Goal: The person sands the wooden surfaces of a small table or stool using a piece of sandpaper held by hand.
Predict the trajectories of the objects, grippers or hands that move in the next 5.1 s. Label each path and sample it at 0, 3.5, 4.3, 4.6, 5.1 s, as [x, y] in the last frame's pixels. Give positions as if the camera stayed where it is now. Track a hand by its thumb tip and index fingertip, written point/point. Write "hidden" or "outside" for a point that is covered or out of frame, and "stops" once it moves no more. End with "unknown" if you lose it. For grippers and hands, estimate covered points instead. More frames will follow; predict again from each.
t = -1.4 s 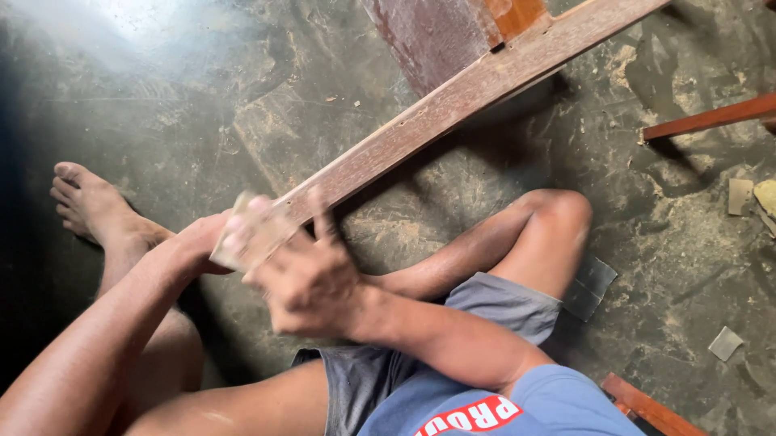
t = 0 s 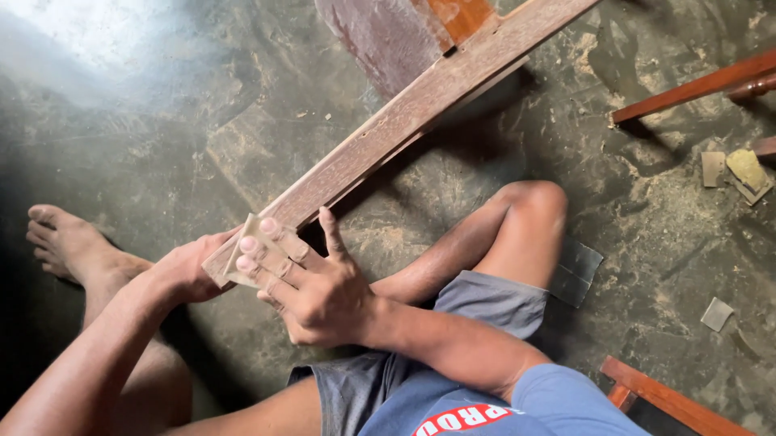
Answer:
small wooden chair: [453, 76] [462, 53] [442, 90] [434, 88] [430, 99]
folded sandpaper pad: [257, 253] [434, 88] [507, 76] [430, 111] [497, 77]
left hand: [182, 226]/[178, 211] [177, 172]/[157, 137] [294, 198]/[279, 166] [284, 197]/[250, 173] [279, 199]/[246, 174]
right hand: [285, 290]/[238, 266] [418, 116]/[412, 82] [473, 138]/[456, 105] [422, 141]/[416, 113] [531, 93]/[544, 56]

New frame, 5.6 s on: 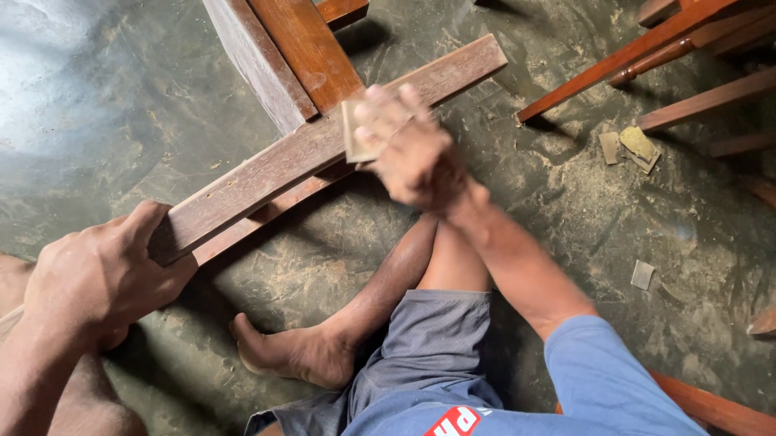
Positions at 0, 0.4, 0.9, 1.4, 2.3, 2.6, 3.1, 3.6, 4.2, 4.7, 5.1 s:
folded sandpaper pad: [369, 128] [322, 149] [363, 115] [294, 170] [479, 70] [263, 204] [432, 101] [419, 100] [291, 180] [446, 76] [463, 66]
left hand: [187, 262]/[147, 242] [184, 259]/[149, 241] [184, 262]/[143, 244] [192, 260]/[148, 240] [185, 261]/[155, 235] [193, 261]/[155, 233] [192, 263]/[153, 235] [190, 261]/[161, 226] stops
right hand: [378, 177]/[357, 128] [312, 195]/[305, 155] [364, 145]/[347, 135] [320, 195]/[290, 170] [455, 104]/[454, 79] [336, 209]/[294, 190] [408, 141]/[415, 112] [406, 138]/[422, 107] [301, 219]/[300, 178] [430, 114]/[451, 81] [471, 89]/[451, 90]

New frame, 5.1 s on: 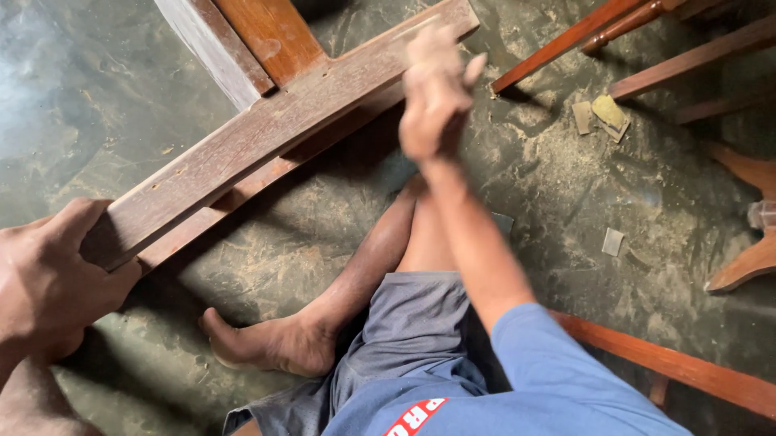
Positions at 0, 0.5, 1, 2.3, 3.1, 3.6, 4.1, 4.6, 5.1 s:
small wooden chair: [283, 111] [279, 112] [287, 113] [300, 108] [302, 108] [300, 111] [294, 112] [293, 110] [294, 117]
folded sandpaper pad: [428, 39] [323, 108] [335, 100] [301, 128] [353, 89] [405, 54] [237, 186] [423, 45] [463, 10]
left hand: [131, 263]/[113, 225] [131, 266]/[111, 226] [133, 270]/[116, 223] [138, 266]/[117, 240] [138, 266]/[112, 238] [147, 270]/[118, 230] [143, 267]/[113, 230] [139, 268]/[123, 223] [135, 271]/[119, 223]
right hand: [438, 64]/[417, 65] [330, 141]/[325, 112] [324, 147]/[344, 106] [293, 175]/[301, 139] [342, 142]/[355, 104] [397, 99]/[407, 65] [263, 221]/[249, 187] [412, 81]/[412, 49] [463, 29]/[449, 23]

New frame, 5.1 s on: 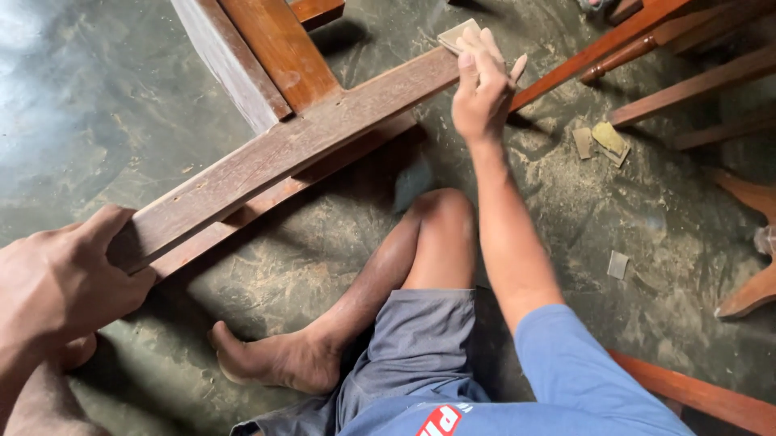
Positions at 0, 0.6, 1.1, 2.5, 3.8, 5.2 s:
small wooden chair: [302, 133] [285, 151] [194, 143] [197, 180] [206, 190] [206, 196]
folded sandpaper pad: [462, 39] [450, 83] [392, 175] [325, 77] [326, 36] [247, 142]
left hand: [143, 274]/[131, 228] [94, 272]/[85, 231] [103, 169]/[107, 235] [109, 99]/[103, 164] [158, 137]/[148, 171] [155, 138]/[145, 166]
right hand: [461, 56]/[449, 50] [472, 57]/[463, 88] [393, 175]/[376, 177] [333, 86]/[313, 72] [306, 104]/[307, 40] [259, 201]/[231, 149]

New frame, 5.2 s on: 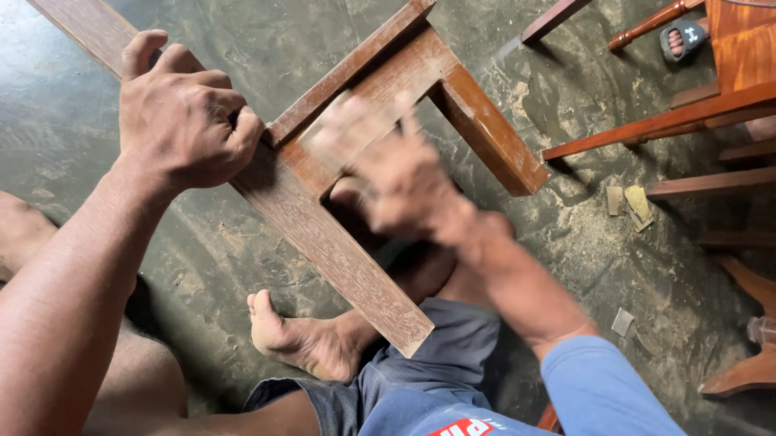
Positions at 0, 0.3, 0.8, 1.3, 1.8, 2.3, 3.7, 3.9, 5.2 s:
folded sandpaper pad: [335, 128] [364, 95] [410, 59] [404, 62] [414, 49] [408, 56] [402, 54] [395, 56] [326, 121]
right hand: [334, 185]/[315, 131] [355, 137]/[347, 132] [388, 112]/[388, 58] [407, 82]/[393, 59] [406, 71]/[402, 49] [407, 79]/[391, 73] [409, 67]/[392, 79] [410, 77]/[382, 88] [328, 147]/[311, 148]

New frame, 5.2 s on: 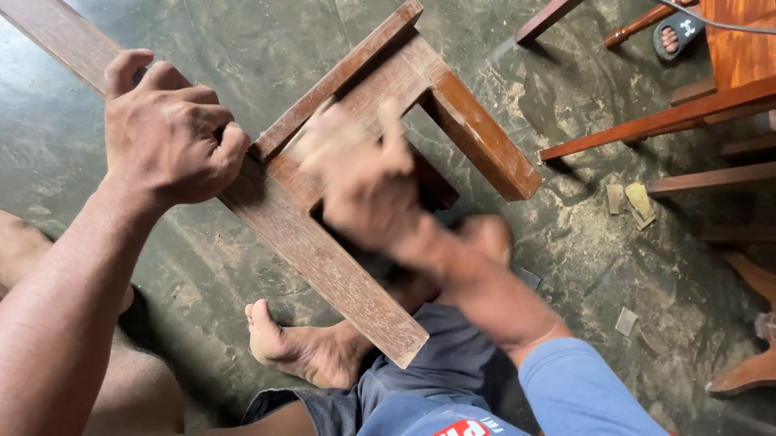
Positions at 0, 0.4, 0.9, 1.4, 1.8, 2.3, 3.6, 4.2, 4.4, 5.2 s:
folded sandpaper pad: [318, 136] [295, 144] [322, 126] [390, 72] [380, 90] [395, 89] [294, 163] [280, 185] [391, 82] [312, 152]
right hand: [319, 161]/[303, 163] [283, 179]/[287, 160] [333, 164]/[308, 153] [394, 102]/[368, 96] [360, 147]/[353, 101] [374, 165]/[374, 95] [293, 273]/[284, 162] [281, 296]/[269, 184] [358, 158]/[362, 81] [305, 262]/[298, 154]

